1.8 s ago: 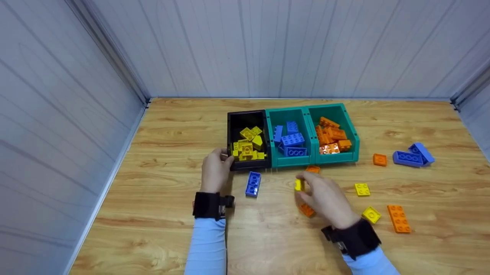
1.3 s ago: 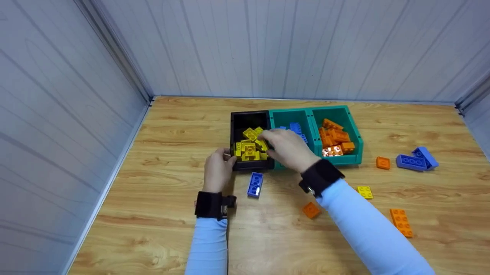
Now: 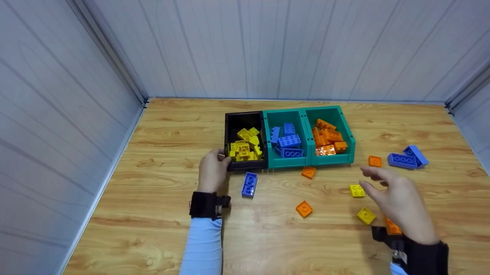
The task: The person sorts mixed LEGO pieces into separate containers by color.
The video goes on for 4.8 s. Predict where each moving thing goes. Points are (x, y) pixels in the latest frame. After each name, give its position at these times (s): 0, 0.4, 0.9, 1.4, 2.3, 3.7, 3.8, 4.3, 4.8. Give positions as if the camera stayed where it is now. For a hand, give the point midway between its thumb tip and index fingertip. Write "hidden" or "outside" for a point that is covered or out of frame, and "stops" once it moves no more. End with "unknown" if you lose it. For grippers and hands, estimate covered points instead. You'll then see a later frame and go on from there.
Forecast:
yellow square LEGO plate: (358, 191) (358, 191) (358, 190) (355, 189) (303, 182) (253, 148) stops
right hand: (358, 173) (351, 184) (351, 190) (348, 189) (298, 180) (267, 139) (280, 142) (351, 187) (354, 217)

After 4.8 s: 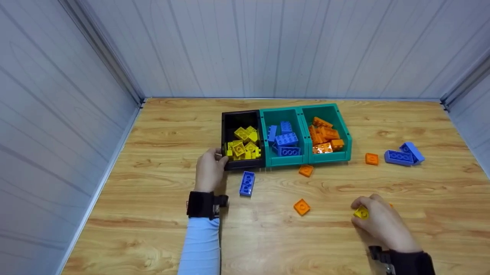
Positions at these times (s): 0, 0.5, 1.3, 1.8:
yellow square LEGO plate: (361, 212) (355, 207) (276, 145) (249, 139)
right hand: (351, 214) (346, 208) (269, 148) (244, 141)

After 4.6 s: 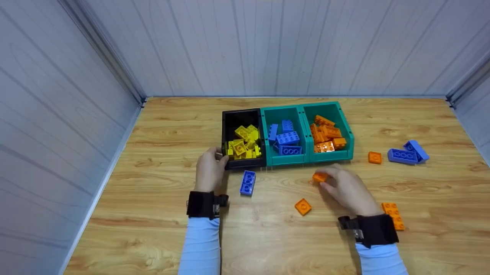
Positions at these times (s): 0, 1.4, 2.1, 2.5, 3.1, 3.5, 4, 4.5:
orange square LEGO plate: (320, 177) (323, 146) stops
long orange LEGO plate: (394, 216) (394, 216) (394, 216) (389, 211) (388, 192) (383, 179) (361, 137) (321, 118)
right hand: (316, 177) (346, 156) (379, 199) (380, 207) (380, 188) (375, 176) (354, 136) (322, 113)

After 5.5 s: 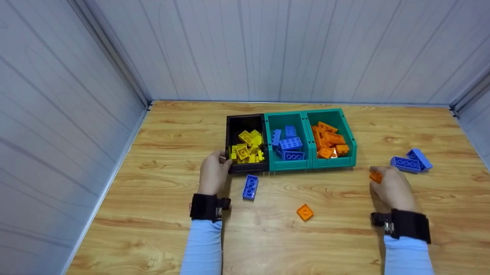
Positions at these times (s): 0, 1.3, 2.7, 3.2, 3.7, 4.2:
orange square LEGO plate: (376, 176) (356, 145) hidden hidden hidden hidden
orange square LEGO plate: (305, 212) (305, 212) hidden (302, 209) (336, 191) (365, 167)
right hand: (368, 173) (351, 145) (288, 210) (299, 209) (326, 190) (357, 164)

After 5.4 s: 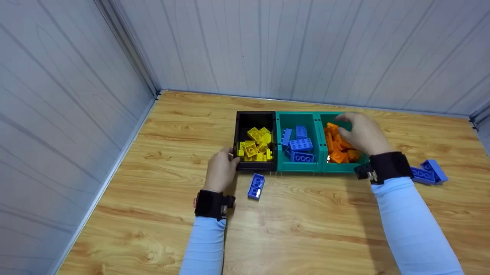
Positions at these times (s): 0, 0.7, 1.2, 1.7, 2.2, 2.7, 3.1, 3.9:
blue LEGO brick: (256, 186) (256, 186) (258, 185) (278, 192) (293, 192) (312, 190) (326, 190) (313, 141)
right hand: (334, 124) (286, 189) (252, 201) (272, 205) (288, 203) (307, 192) (321, 188) (306, 141)

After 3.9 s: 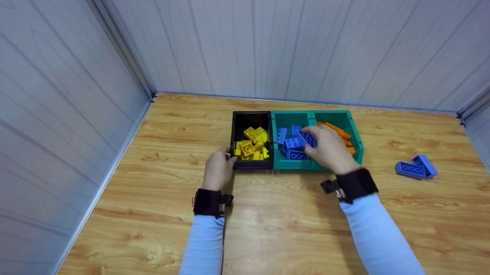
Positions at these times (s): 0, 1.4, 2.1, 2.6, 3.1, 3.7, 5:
blue LEGO brick: (308, 139) (288, 131) stops
blue LEGO brick: (410, 170) (410, 170) (399, 175) (395, 165) (376, 150) (300, 151) (283, 149)
right hand: (301, 138) (393, 150) (395, 172) (391, 164) (372, 152) (299, 155) (417, 152)

